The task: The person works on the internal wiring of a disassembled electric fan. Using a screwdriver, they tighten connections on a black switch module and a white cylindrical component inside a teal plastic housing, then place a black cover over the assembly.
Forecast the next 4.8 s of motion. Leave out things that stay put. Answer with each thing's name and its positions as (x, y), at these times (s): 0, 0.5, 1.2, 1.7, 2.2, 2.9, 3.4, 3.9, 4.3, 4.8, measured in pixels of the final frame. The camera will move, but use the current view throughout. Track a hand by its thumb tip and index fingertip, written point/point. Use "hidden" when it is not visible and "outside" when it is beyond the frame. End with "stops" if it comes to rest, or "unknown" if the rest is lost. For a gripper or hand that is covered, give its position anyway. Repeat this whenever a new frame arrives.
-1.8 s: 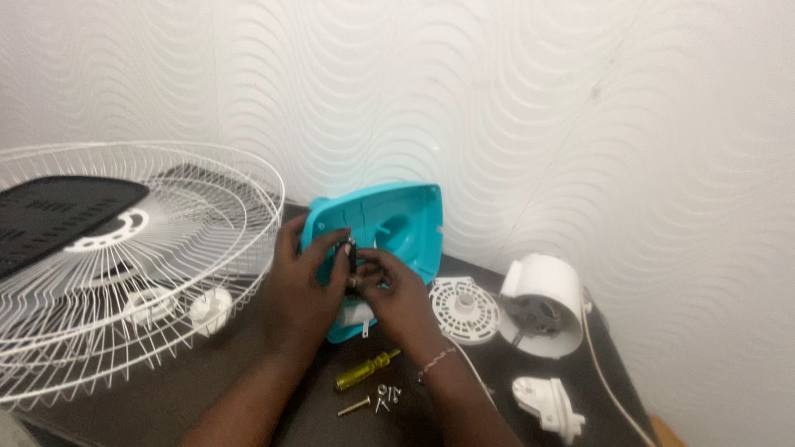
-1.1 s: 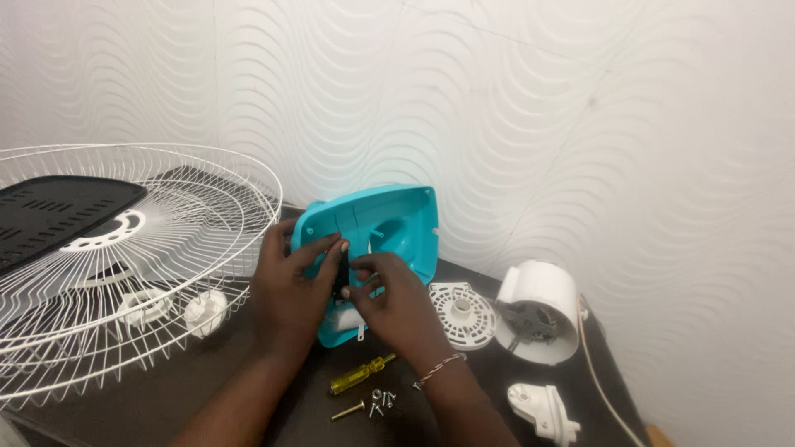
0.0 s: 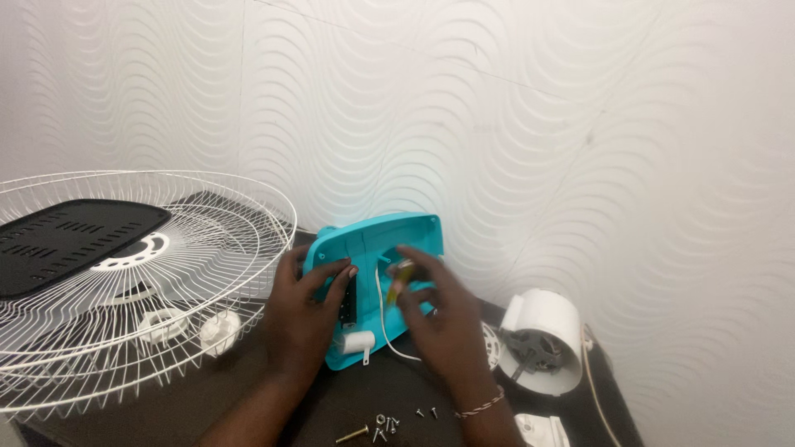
right hand: (397, 290)/(401, 251) (406, 277)/(429, 252) (405, 277)/(431, 255) (401, 280)/(426, 258) (396, 283)/(413, 258) (402, 284)/(420, 256) (400, 280)/(425, 248) (404, 277)/(424, 240) (409, 277)/(426, 243) (387, 290)/(415, 255)

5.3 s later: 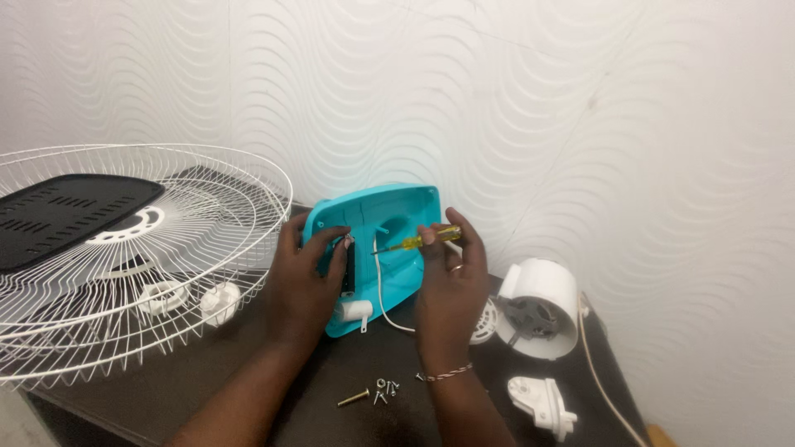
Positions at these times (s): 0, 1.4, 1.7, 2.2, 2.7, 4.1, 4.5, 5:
teal plastic fan base housing: (373, 253) (372, 252) (370, 254) (370, 256) (367, 254) (363, 239) (363, 238) (371, 233)
yellow screwdriver: (421, 240) (390, 247) (389, 246) (391, 259) (385, 261) (397, 248) (420, 246) (430, 248)
black switch module: (348, 267) (347, 267) (346, 268) (346, 268) (343, 267) (349, 257) (350, 256) (362, 254)
left hand: (347, 247)/(343, 232) (347, 245)/(344, 228) (343, 248)/(340, 234) (344, 250)/(341, 233) (342, 248)/(339, 234) (343, 267)/(312, 205) (347, 273)/(331, 210) (354, 271)/(342, 207)
right hand: (426, 234)/(444, 214) (389, 252)/(402, 226) (382, 254)/(400, 225) (379, 250)/(397, 247) (374, 255)/(378, 247) (405, 244)/(408, 261) (437, 235)/(423, 247) (444, 237)/(431, 252)

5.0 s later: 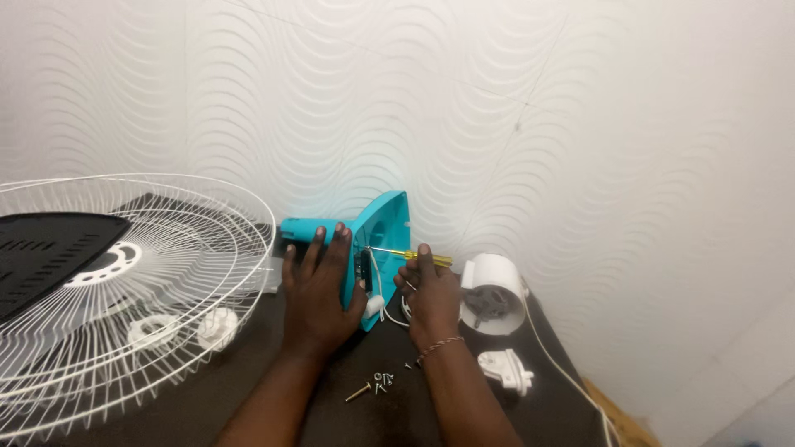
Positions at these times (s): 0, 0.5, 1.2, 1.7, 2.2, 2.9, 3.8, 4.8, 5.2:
yellow screwdriver: (415, 256) (415, 257) (409, 254) (412, 255) (412, 253) (410, 245) (412, 240) (418, 240) (419, 242)
left hand: (358, 284)/(343, 230) (360, 284)/(344, 231) (362, 279)/(342, 226) (362, 281)/(343, 227) (364, 281)/(344, 227) (361, 286)/(348, 231) (364, 285)/(351, 231) (390, 192)/(366, 166) (369, 212)/(375, 185)
right hand: (426, 245)/(415, 258) (417, 243)/(444, 244) (422, 245)/(423, 251) (426, 240)/(430, 241) (423, 248)/(436, 238) (418, 235)/(443, 216) (419, 233)/(439, 217) (424, 235)/(445, 216) (424, 240)/(442, 225)

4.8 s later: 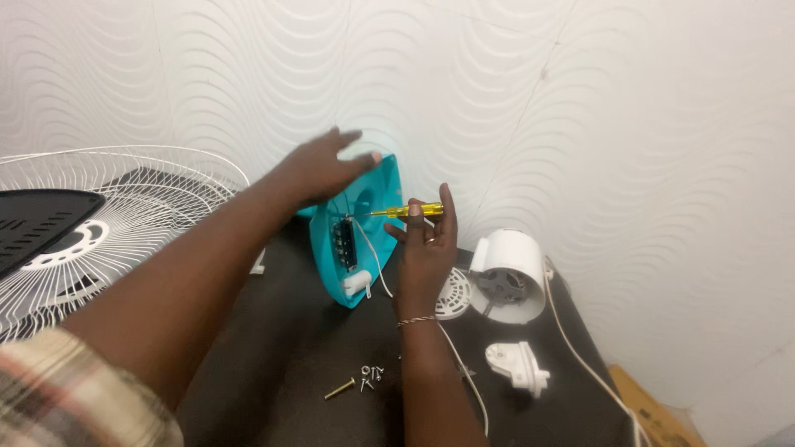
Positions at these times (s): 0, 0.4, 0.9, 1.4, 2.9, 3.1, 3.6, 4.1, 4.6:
yellow screwdriver: (409, 211) (417, 216) (407, 232) (387, 242) (406, 236) (394, 234) (397, 229) (408, 240) (393, 244)
left hand: (378, 156)/(356, 129) (362, 182)/(371, 152) (336, 198)/(370, 156) (339, 197)/(369, 155) (325, 201)/(359, 157) (327, 204)/(353, 159) (342, 205)/(358, 158) (328, 201)/(359, 157) (325, 198)/(360, 153)
right hand: (414, 204)/(443, 184) (412, 211)/(438, 194) (403, 212)/(414, 215) (391, 219)/(398, 233) (381, 227)/(389, 227) (380, 217)/(385, 242) (374, 212)/(393, 223) (373, 240)/(378, 221) (378, 223)/(373, 246)

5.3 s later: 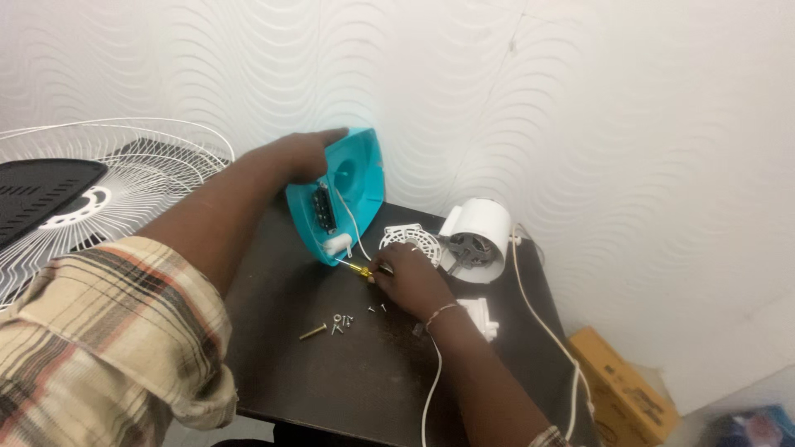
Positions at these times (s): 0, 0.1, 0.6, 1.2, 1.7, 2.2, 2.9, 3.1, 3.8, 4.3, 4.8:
yellow screwdriver: (365, 271) (364, 272) (358, 229) stops
black switch module: (323, 207) (323, 208) (322, 209) (326, 198) (322, 206) (319, 201) (321, 190) (320, 190) (316, 198) stops
small silver screw: (371, 309) (371, 309) (380, 288) (390, 266) (389, 252) (360, 236) (323, 215) (324, 214) (321, 220) hidden hidden
left hand: (315, 165)/(346, 125) (315, 165)/(345, 126) (321, 167)/(336, 123) (334, 220)/(304, 192) (329, 229)/(308, 203) (319, 231)/(302, 205) (309, 215)/(302, 197) (310, 221)/(300, 193) (307, 208)/(297, 211) (311, 209)/(301, 208) (312, 209)/(300, 204)
right hand: (372, 275)/(373, 269) (374, 276)/(372, 273) (370, 301)/(374, 295) (388, 272)/(394, 273) (385, 259)/(391, 257) (349, 223)/(340, 221) (322, 223)/(325, 220) (326, 218)/(324, 217) (324, 228)/(323, 234) (332, 227)/(327, 230) (329, 210)/(330, 217)

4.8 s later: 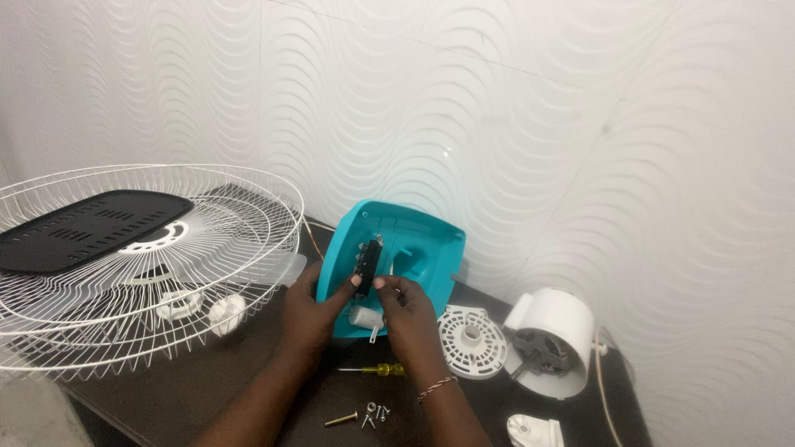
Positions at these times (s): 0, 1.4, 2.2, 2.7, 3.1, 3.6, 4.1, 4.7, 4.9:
teal plastic fan base housing: (393, 264) (389, 262) (394, 260) (392, 261) (396, 266) (399, 272) (408, 273) stops
black switch module: (368, 266) (360, 261) (367, 260) (366, 262) (377, 268) (384, 270) (385, 272) (385, 279) (383, 282)
left hand: (358, 280)/(349, 269) (341, 277)/(342, 256) (343, 277)/(348, 264) (333, 261)/(356, 265) (344, 271)/(365, 262) (358, 280)/(366, 274) (354, 272)/(363, 265) (363, 276)/(359, 252) (363, 278)/(360, 251)
right hand: (377, 282)/(377, 287) (355, 291)/(360, 294) (353, 302)/(368, 278) (350, 303)/(377, 254) (372, 274)/(391, 264) (368, 280)/(390, 270) (366, 280)/(389, 275) (390, 267)/(395, 250) (390, 272)/(396, 253)

